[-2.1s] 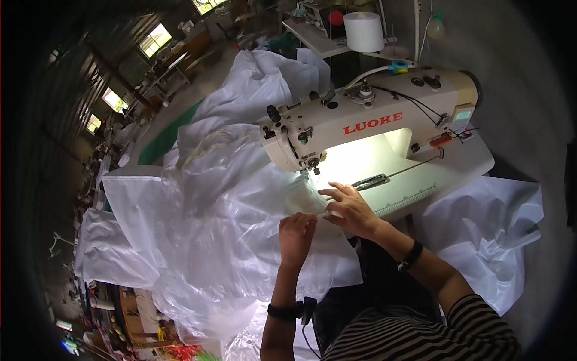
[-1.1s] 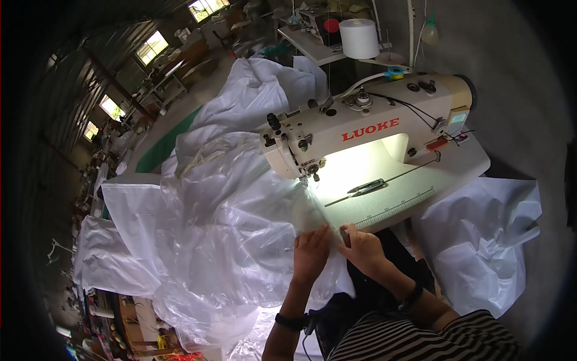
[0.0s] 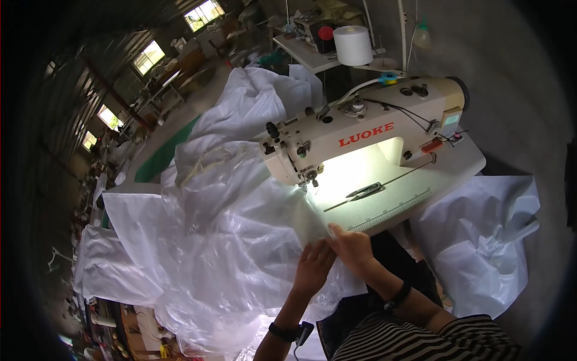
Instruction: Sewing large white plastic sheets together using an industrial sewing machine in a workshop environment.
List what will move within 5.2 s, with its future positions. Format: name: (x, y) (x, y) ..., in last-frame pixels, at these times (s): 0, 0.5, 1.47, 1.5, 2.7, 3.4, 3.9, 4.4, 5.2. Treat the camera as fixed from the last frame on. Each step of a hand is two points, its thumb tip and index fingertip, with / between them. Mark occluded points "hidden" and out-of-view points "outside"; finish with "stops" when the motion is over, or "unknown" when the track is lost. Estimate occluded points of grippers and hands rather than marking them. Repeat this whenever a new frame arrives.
white plastic sheet with clear layer: (233, 233) (232, 233) (228, 229) (228, 228) (226, 232) (220, 223) (226, 226) stops
left hand: (327, 262)/(335, 249) (323, 270)/(331, 257) (294, 252)/(290, 232) (294, 255)/(291, 236) (283, 254)/(275, 238) (251, 230)/(242, 219) (239, 255)/(228, 240) (321, 296)/(302, 283) (310, 257)/(310, 241)
right hand: (328, 239)/(334, 227) (337, 242)/(333, 228) (329, 231)/(322, 217) (331, 232)/(324, 218) (337, 251)/(330, 232) (321, 225)/(315, 211) (331, 230)/(324, 216) (338, 249)/(330, 243) (328, 242)/(326, 225)

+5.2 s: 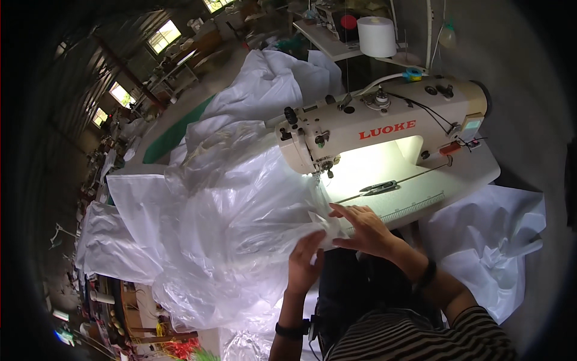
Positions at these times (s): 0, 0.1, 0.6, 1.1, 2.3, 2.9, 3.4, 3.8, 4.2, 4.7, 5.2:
left hand: (317, 249)/(320, 232) (327, 271)/(331, 258) (266, 286)/(276, 285) (222, 318)/(214, 317) (263, 265)/(254, 266) (227, 221)/(230, 210) (321, 219)/(318, 200) (322, 219)/(320, 204) (324, 200)/(322, 187) (323, 203)/(321, 198) (322, 207)/(322, 194)
right hand: (339, 235)/(338, 217) (341, 254)/(334, 246) (356, 259)/(352, 251) (354, 240)/(357, 236) (328, 198)/(328, 193) (325, 190)/(325, 189) (331, 201)/(335, 191) (337, 213)/(341, 204) (338, 211)/(338, 200) (336, 208)/(338, 203) (337, 210)/(336, 205)

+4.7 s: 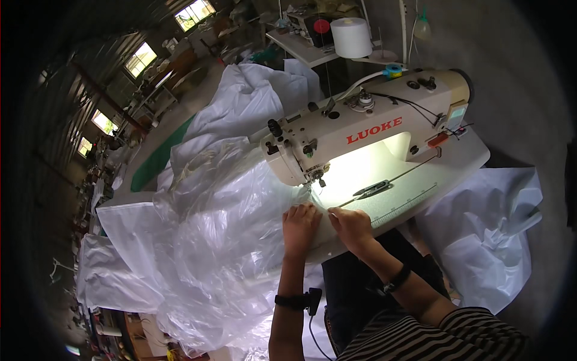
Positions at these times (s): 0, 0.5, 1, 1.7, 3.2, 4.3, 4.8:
left hand: (316, 213)/(314, 208) (316, 217)/(314, 204) (317, 218)/(316, 205) (319, 217)/(314, 204) (313, 235)/(320, 220) (309, 219)/(307, 214) (313, 207)/(308, 206)
right hand: (331, 216)/(331, 211) (332, 218)/(330, 213) (330, 217)/(331, 213) (333, 220)/(329, 215) (325, 217)/(326, 215) (325, 217)/(318, 211) (326, 213)/(325, 211)

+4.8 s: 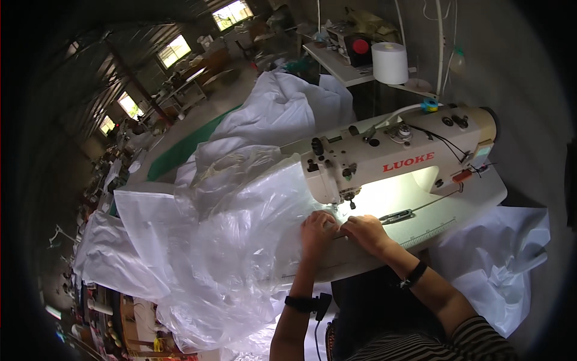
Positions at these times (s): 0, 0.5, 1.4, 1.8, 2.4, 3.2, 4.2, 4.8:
right hand: (346, 231)/(346, 229) (343, 227)/(343, 220) (343, 225)/(345, 224) (343, 216)/(347, 216) (344, 228)/(347, 223) (351, 234)/(348, 228) (350, 224)/(347, 220) (348, 222)/(343, 219)

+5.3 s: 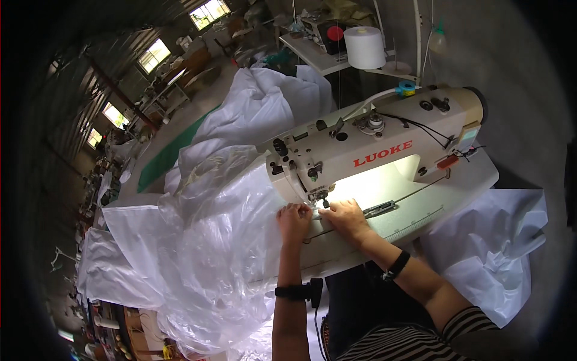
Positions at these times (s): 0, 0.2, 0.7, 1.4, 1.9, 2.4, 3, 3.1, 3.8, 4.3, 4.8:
white plastic sheet with clear layer: (216, 241) (217, 240) (217, 240) (216, 240) (211, 242) (211, 245) (238, 265) (242, 263) (250, 287) (253, 283) (253, 283)
left hand: (310, 210)/(306, 210) (309, 208)/(305, 208) (309, 206)/(302, 203) (227, 253)/(214, 240) (197, 295)/(189, 292) (203, 281)/(198, 281) (307, 271)/(307, 252) (316, 264)/(318, 245) (281, 300)/(273, 276) (359, 348)/(367, 333) (334, 259)/(333, 244)
right hand: (329, 217)/(324, 213) (329, 216)/(327, 214) (328, 214)/(328, 214) (330, 252)/(327, 250) (276, 294)/(269, 293) (248, 302)/(249, 304) (344, 330)/(338, 325) (348, 330)/(341, 324) (366, 336)/(358, 334) (371, 323)/(366, 310) (374, 301)/(370, 278)

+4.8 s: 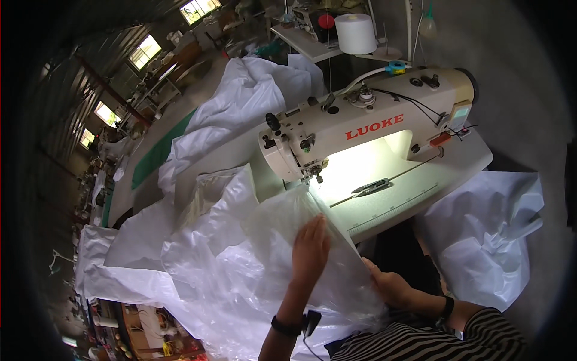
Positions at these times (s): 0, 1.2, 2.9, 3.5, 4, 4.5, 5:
white plastic sheet with clear layer: (248, 266) (247, 243) (256, 264) (256, 265) (258, 261) stops
left hand: (329, 239)/(327, 224) (216, 239)/(196, 219) (337, 311)/(329, 302) (372, 334)/(377, 324) (310, 313)/(306, 308) (304, 322)/(288, 317) (307, 297)/(302, 293)
right hand: (372, 283)/(366, 259) (330, 241)/(324, 217) (373, 309)/(367, 308) (376, 305)/(370, 293) (375, 298)/(367, 283) stops

